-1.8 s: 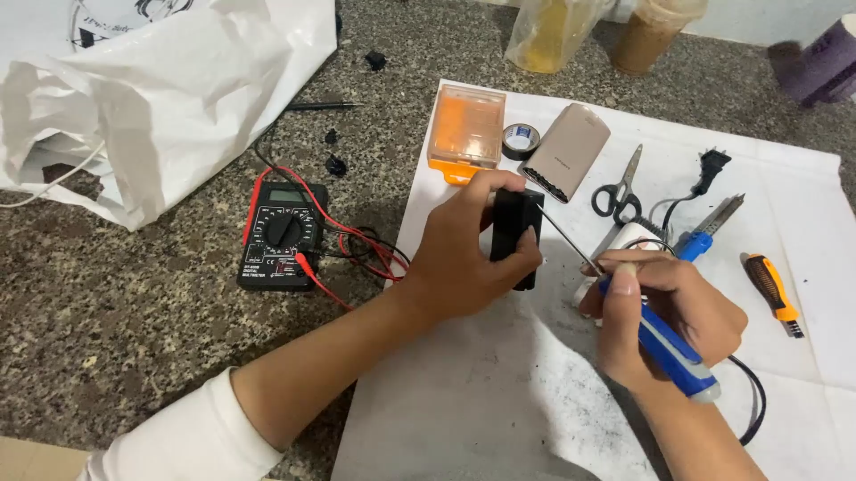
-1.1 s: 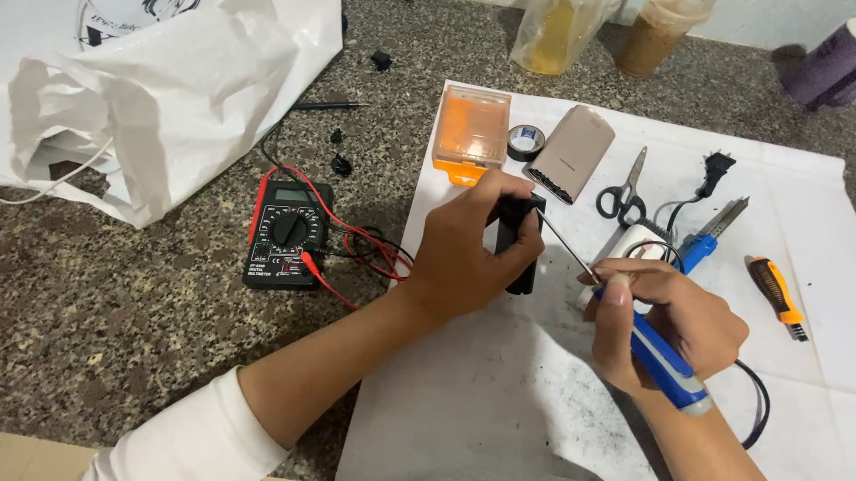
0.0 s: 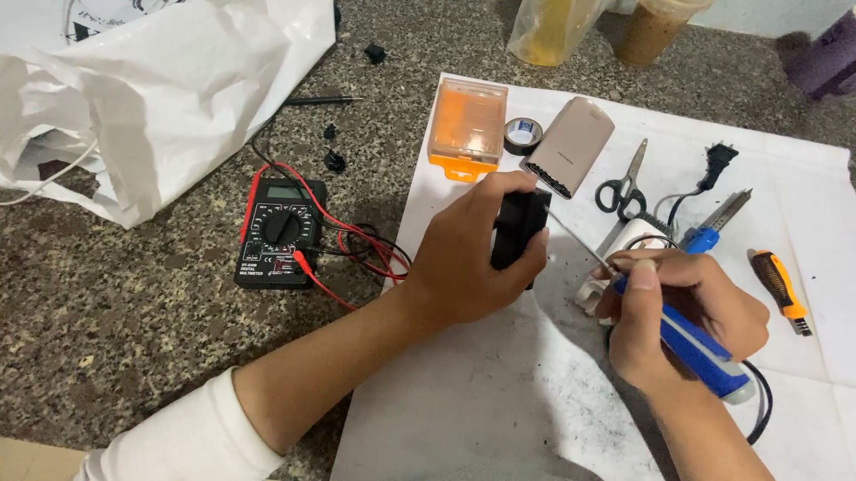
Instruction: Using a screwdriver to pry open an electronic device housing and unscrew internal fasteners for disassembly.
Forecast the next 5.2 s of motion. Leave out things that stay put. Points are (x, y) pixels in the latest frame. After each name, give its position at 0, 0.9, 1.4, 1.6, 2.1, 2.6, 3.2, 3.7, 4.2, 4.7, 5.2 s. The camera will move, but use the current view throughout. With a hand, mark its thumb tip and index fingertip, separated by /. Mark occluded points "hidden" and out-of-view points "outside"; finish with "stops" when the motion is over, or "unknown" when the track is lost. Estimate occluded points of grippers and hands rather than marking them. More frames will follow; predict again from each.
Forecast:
black power bank: (519, 237) (525, 236) (525, 228) (529, 230) (531, 233) (529, 226) (528, 227) (542, 236) (549, 247) (550, 225) (555, 230)
blue and grey screwdriver: (665, 322) (623, 318) (633, 320) (624, 319) (621, 319) (623, 317) (623, 324) (672, 326) (722, 309) (751, 314) (730, 311)
left hand: (541, 235)/(533, 186) (554, 239)/(538, 183) (550, 235)/(534, 177) (555, 238)/(536, 181) (556, 242)/(540, 182) (552, 236)/(533, 175) (549, 239)/(534, 179) (560, 265)/(544, 174) (567, 289)/(554, 204) (551, 255)/(556, 182) (543, 253)/(568, 189)
right hand: (646, 260)/(636, 289) (625, 264)/(591, 298) (628, 261)/(608, 308) (620, 263)/(591, 304) (617, 261)/(586, 298) (613, 256)/(601, 305) (617, 267)/(602, 306) (665, 264)/(643, 287) (726, 246)/(683, 283) (764, 258)/(685, 272) (734, 253)/(671, 278)

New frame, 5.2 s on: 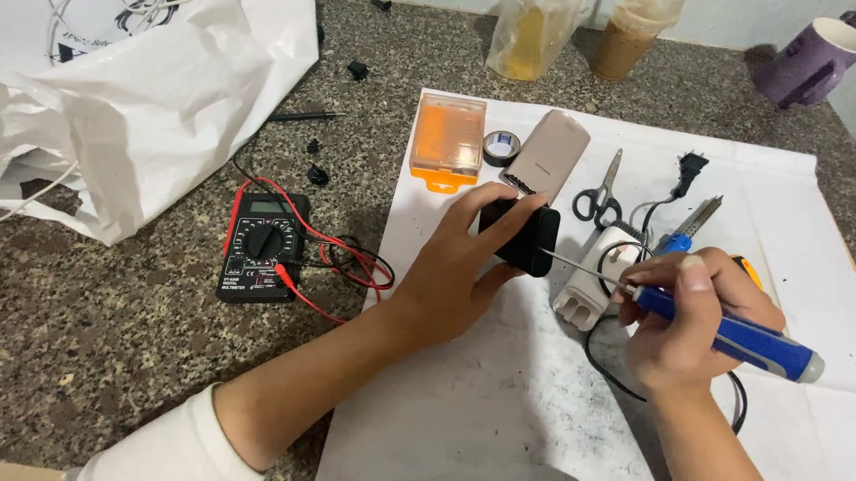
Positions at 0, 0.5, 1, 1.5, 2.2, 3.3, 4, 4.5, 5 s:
black power bank: (527, 239) (526, 235) (516, 240) (514, 252) (510, 246) (513, 247) (512, 251) (500, 236) (511, 243)
blue and grey screwdriver: (690, 314) (654, 321) (694, 305) (676, 303) (654, 310) (646, 311) (642, 309) (638, 314) (634, 316)
left hand: (518, 262)/(537, 201) (521, 266)/(532, 194) (535, 262)/(514, 193) (535, 263)/(521, 205) (536, 260)/(509, 194) (539, 270)/(513, 194) (540, 311)/(520, 196) (533, 297)/(500, 184) (533, 307)/(514, 192)
right hand: (690, 258)/(637, 284) (643, 270)/(597, 283) (700, 251)/(642, 280) (681, 248)/(632, 275) (659, 257)/(625, 267) (635, 254)/(616, 292) (632, 254)/(616, 294) (618, 258)/(606, 299) (623, 259)/(601, 283)

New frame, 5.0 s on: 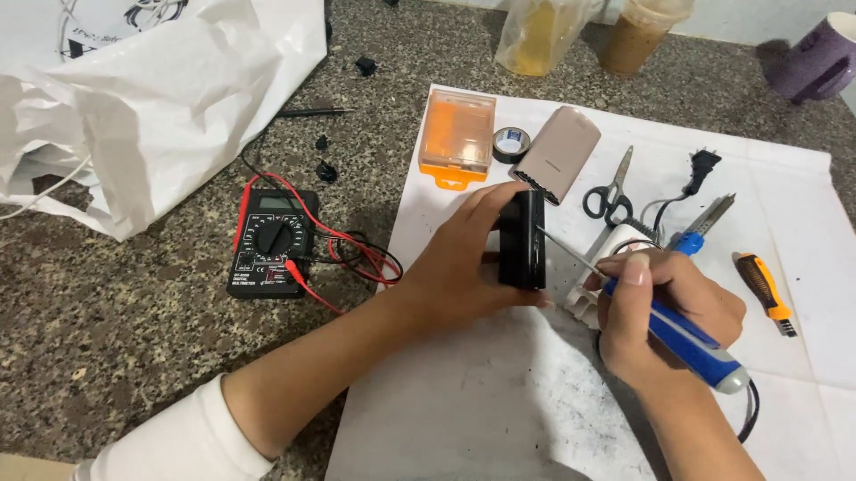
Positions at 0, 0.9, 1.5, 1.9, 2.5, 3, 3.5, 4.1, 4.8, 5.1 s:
black power bank: (523, 240) (533, 253) (573, 298) (532, 256) (531, 258) (518, 241) (515, 228) (521, 226) stops
blue and grey screwdriver: (649, 314) (685, 305) (725, 268) (723, 289) (695, 300) (667, 296) (677, 293) (693, 284) (691, 293) (688, 297)
left hand: (544, 304)/(526, 188) (543, 310)/(551, 203) (543, 325)/(608, 266) (553, 310)/(543, 200) (544, 310)/(545, 203) (547, 288)/(525, 183) (549, 291)/(513, 169) (551, 287)/(526, 168) stops
right hand: (639, 256)/(614, 281) (696, 236)/(640, 266) (739, 212)/(688, 246) (722, 234)/(681, 269) (675, 242)/(656, 282) (640, 241)/(629, 291) (649, 241)/(634, 283) (673, 235)/(651, 270) (670, 241)/(645, 282) (666, 244)/(636, 282)

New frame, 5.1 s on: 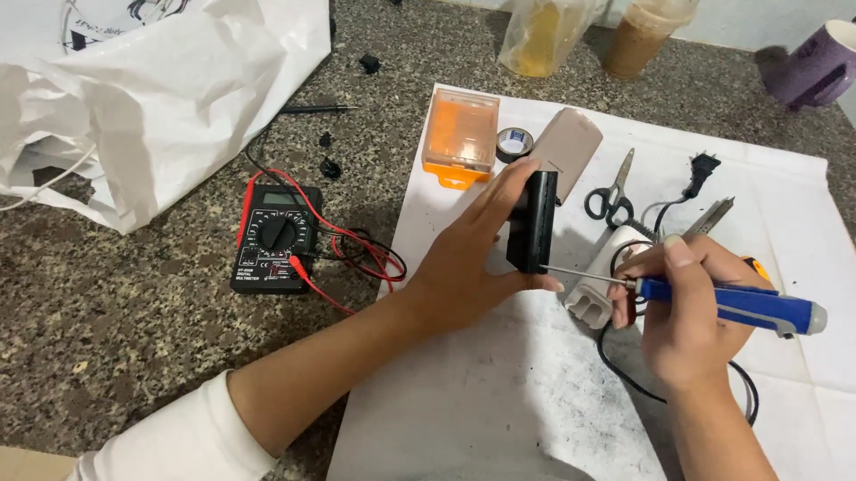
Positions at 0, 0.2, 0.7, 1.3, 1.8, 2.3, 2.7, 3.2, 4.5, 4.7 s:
black power bank: (532, 223) (530, 223) (527, 234) (533, 240) (552, 253) (547, 255) (536, 237) (525, 222) (529, 226) (522, 222)
blue and grey screwdriver: (691, 295) (689, 301) (677, 302) (685, 299) (693, 276) (724, 273) (694, 276) (665, 282) (662, 287) (666, 293)
left hand: (557, 286)/(535, 165) (558, 284)/(532, 165) (558, 293)/(537, 180) (560, 301)/(549, 191) (567, 315)/(576, 206) (566, 315)/(574, 206) (563, 298)/(550, 181) (556, 274)/(536, 165) (558, 279)/(537, 173) (554, 274)/(530, 171)
right hand: (670, 243)/(640, 281) (666, 248)/(637, 285) (641, 249)/(612, 290) (668, 242)/(620, 280) (679, 222)/(635, 275) (735, 215)/(675, 258) (682, 220)/(651, 253) (646, 233)/(600, 257) (630, 236)/(593, 253) (630, 238)/(592, 263)

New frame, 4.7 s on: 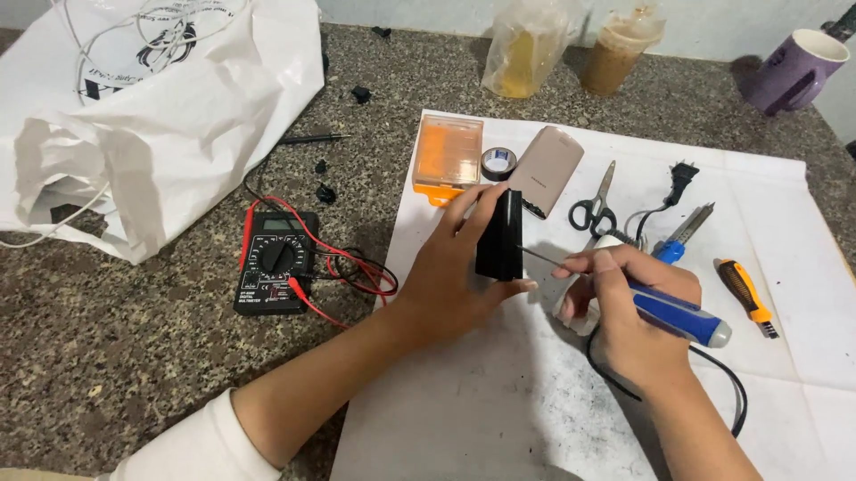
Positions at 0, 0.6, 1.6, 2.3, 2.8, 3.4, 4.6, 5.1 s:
black power bank: (500, 238) (505, 244) (499, 249) (508, 260) (520, 261) (527, 271) (508, 244) (514, 258)
blue and grey screwdriver: (637, 298) (639, 299) (635, 310) (594, 276) (586, 279) (587, 288) (609, 285) (696, 299)
left hand: (533, 285)/(505, 190) (533, 291)/(510, 194) (502, 261)/(499, 211) (529, 264)/(521, 245) (545, 287)/(531, 211) (535, 301)/(547, 234) (522, 295)/(499, 188) (507, 296)/(519, 214)
right hand: (599, 248)/(568, 273) (604, 247)/(575, 278) (611, 258)/(579, 279) (562, 244)/(542, 239) (533, 278)/(562, 265) (534, 303)/(586, 281) (536, 318)/(597, 273) (672, 265)/(671, 288)

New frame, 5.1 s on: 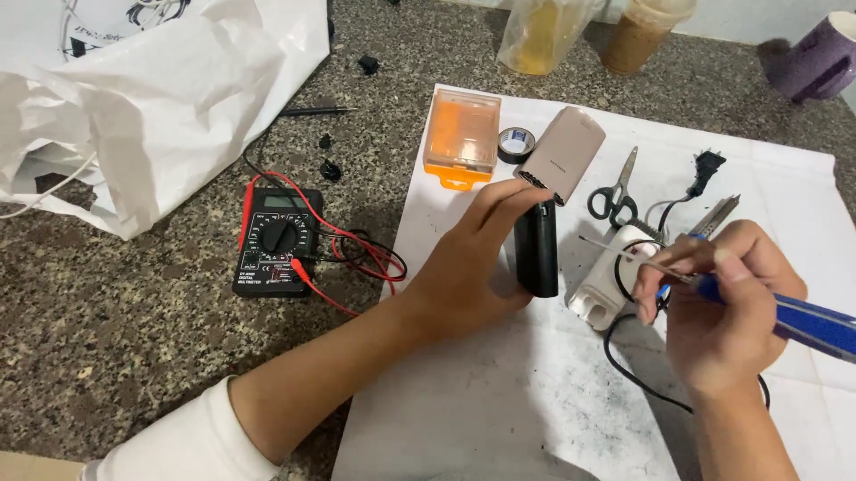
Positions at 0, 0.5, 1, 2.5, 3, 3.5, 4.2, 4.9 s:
black power bank: (536, 247) (540, 249) (538, 247) (568, 252) (563, 251) (563, 248) (527, 218) (529, 230)
blue and grey screwdriver: (740, 299) (675, 315) (685, 319) (649, 267) (642, 263) (644, 262) (690, 274) (681, 286)
left hand: (525, 287)/(546, 200) (529, 286)/(552, 199) (531, 285)/(548, 194) (554, 292)/(559, 188) (573, 294)/(558, 245) (578, 294)/(550, 240) (540, 236)/(521, 222) (546, 243)/(523, 219)
right hand: (716, 261)/(710, 286) (643, 259)/(640, 296) (647, 260)/(648, 302) (581, 255)/(626, 260) (574, 263)/(620, 257) (576, 263)/(626, 257) (657, 237)/(642, 231) (618, 250)/(608, 256)

